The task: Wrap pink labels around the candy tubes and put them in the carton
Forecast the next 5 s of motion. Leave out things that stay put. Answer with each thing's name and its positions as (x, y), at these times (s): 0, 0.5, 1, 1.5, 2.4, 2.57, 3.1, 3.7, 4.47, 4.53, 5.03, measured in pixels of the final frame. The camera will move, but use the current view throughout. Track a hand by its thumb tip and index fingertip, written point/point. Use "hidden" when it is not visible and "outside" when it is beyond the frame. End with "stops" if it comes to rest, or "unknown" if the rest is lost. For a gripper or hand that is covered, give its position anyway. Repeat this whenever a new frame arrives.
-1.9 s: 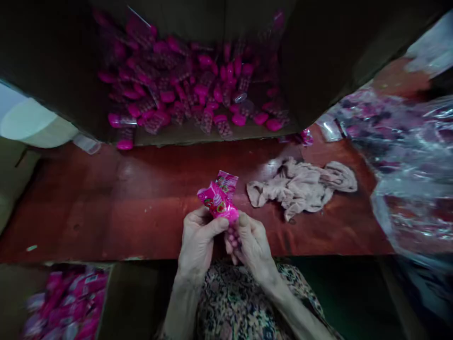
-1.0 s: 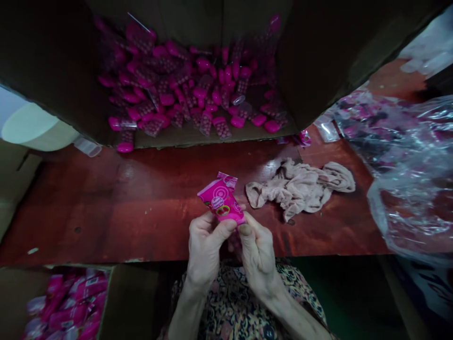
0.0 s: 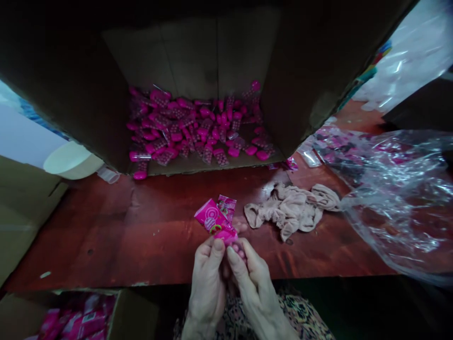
pink printed label sleeve: (214, 220) (210, 223) (204, 231) (209, 230) (202, 235) (203, 236) (211, 233) (207, 236) (213, 240) (215, 241) (39, 323)
clear candy tube with pink cap: (232, 243) (227, 246) (219, 255) (224, 256) (218, 256) (219, 255) (224, 253) (219, 250) (221, 247) (222, 247) (49, 321)
left hand: (224, 236)/(233, 236) (219, 241)/(226, 240) (193, 241)/(211, 237) (215, 245)/(228, 238) (205, 245)/(217, 236) (208, 246)/(222, 237) (216, 245)/(223, 236) (215, 249)/(223, 239) (221, 253)/(233, 248) (222, 254)/(234, 249) (96, 300)/(108, 288)
right hand: (231, 250)/(223, 256) (224, 254)/(221, 263) (221, 258)/(220, 274) (222, 263)/(217, 263) (219, 262)/(216, 270) (222, 265)/(216, 267) (222, 262)/(216, 264) (217, 264)/(211, 258) (218, 259)/(221, 286) (218, 260)/(219, 289) (265, 218)/(264, 208)

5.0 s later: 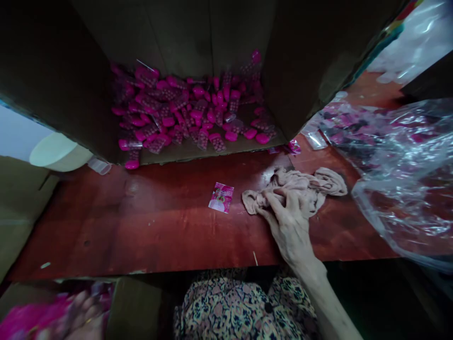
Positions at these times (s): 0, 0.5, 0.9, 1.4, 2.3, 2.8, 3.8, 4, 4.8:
pink printed label sleeve: (222, 197) (222, 197) (222, 197) (228, 194) (219, 201) (212, 207) (189, 210) (187, 210) (185, 205)
crumpled beige cloth: (294, 190) (298, 190) (310, 189) (307, 191) (289, 195) stops
left hand: (92, 290)/(104, 278) (201, 231)/(198, 220) (256, 200)/(256, 211) (226, 192)/(223, 203) unknown
right hand: (263, 205)/(263, 195) (268, 198)/(262, 200) (272, 197)/(267, 202) (272, 199)/(267, 201) (230, 206)/(230, 199) (222, 218)/(221, 220) (249, 118)/(256, 104) unknown

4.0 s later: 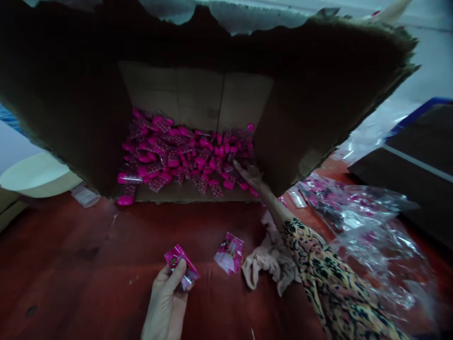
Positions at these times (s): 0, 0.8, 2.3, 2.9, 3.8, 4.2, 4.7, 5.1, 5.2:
pink printed label sleeve: (182, 266) (181, 262) (192, 259) (192, 260) (203, 254) (206, 253) (205, 253) (207, 254) (209, 254)
clear candy tube with pink cap: hidden hidden (227, 271) (228, 274) (227, 276) (231, 278) stops
left hand: (185, 258)/(181, 258) (188, 259)/(184, 255) (196, 252)/(197, 252) (195, 249)/(194, 253) (208, 253)/(208, 251) (216, 255)/(215, 247) (215, 260)/(220, 258) (222, 260)/(222, 267) (219, 260)/(223, 266)

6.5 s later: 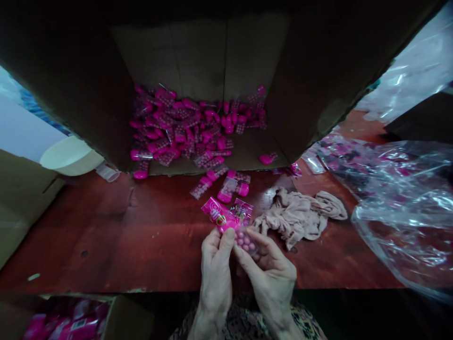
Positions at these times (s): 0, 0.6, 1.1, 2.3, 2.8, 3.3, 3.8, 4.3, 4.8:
pink printed label sleeve: (217, 213) (213, 215) (204, 218) (227, 226) (204, 236) hidden hidden hidden hidden
clear candy tube with pink cap: (241, 237) (236, 236) (224, 244) (234, 234) (213, 243) hidden hidden hidden hidden
crumpled beige cloth: (299, 214) (299, 214) (299, 214) (299, 214) (299, 214) (298, 211) (308, 210) (307, 216) (307, 216)
left hand: (231, 226)/(238, 224) (225, 225)/(231, 232) (214, 222)/(220, 234) (236, 236)/(242, 245) (207, 247)/(212, 245) unknown
right hand: (236, 247)/(244, 231) (233, 246)/(238, 233) (219, 255)/(225, 238) (237, 245)/(240, 231) (232, 256)/(227, 237) (284, 217)/(279, 215) (266, 216)/(265, 217) (242, 214)/(242, 217) (244, 213)/(241, 215)

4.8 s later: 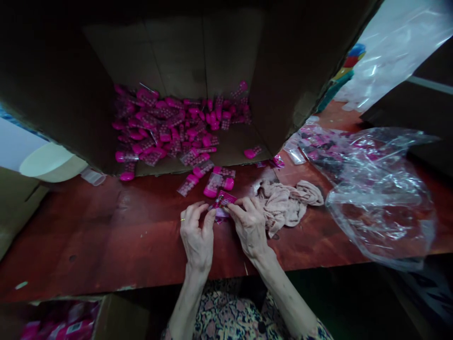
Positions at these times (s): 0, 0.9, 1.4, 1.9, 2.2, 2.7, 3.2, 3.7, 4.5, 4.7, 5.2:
pink printed label sleeve: (223, 202) (221, 204) (213, 213) (212, 220) (203, 217) (194, 219) (180, 217) (183, 208) (197, 205) stops
clear candy tube with pink cap: (214, 184) (214, 184) (214, 184) (214, 184) (214, 184) (214, 184) (206, 187) (211, 215) (221, 215) (218, 215) (223, 218)
pink printed label sleeve: hidden hidden (227, 203) (227, 203) (227, 203) (217, 213) (226, 202) stops
left hand: (213, 210)/(211, 206) (215, 211)/(216, 216) (216, 213)/(215, 207) (214, 216)/(211, 214) (205, 213)/(202, 209) (195, 210)/(192, 209) (177, 211)/(173, 209) (178, 200)/(180, 201) (198, 202)/(199, 202) (201, 202)/(200, 202) (208, 208)/(205, 206)
right hand: (228, 206)/(225, 209) (228, 207)/(232, 191) (223, 213)/(221, 220) (219, 220)/(215, 232) (217, 222)/(215, 225) (220, 202)/(220, 212) (213, 187)/(204, 181) (215, 222)/(213, 204) (225, 221)/(227, 204) (222, 224)/(225, 206) (223, 223)/(227, 212)

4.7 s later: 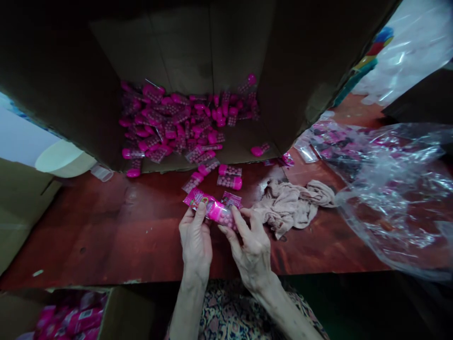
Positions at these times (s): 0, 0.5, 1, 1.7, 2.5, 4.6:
pink printed label sleeve: (199, 201) (202, 202) (202, 204) (207, 206) (214, 207) hidden
clear candy tube with pink cap: (223, 214) (227, 217) (229, 219) (230, 223) (227, 224) hidden
left hand: (206, 201)/(205, 201) (212, 207)/(210, 204) (216, 209)/(214, 209) (218, 212)/(221, 211) (225, 219)/(228, 220) unknown
right hand: (226, 224)/(230, 205) (228, 222)/(233, 211) (227, 224)/(232, 216) (224, 228)/(231, 217) (223, 238)/(231, 215) (272, 209)/(268, 210)

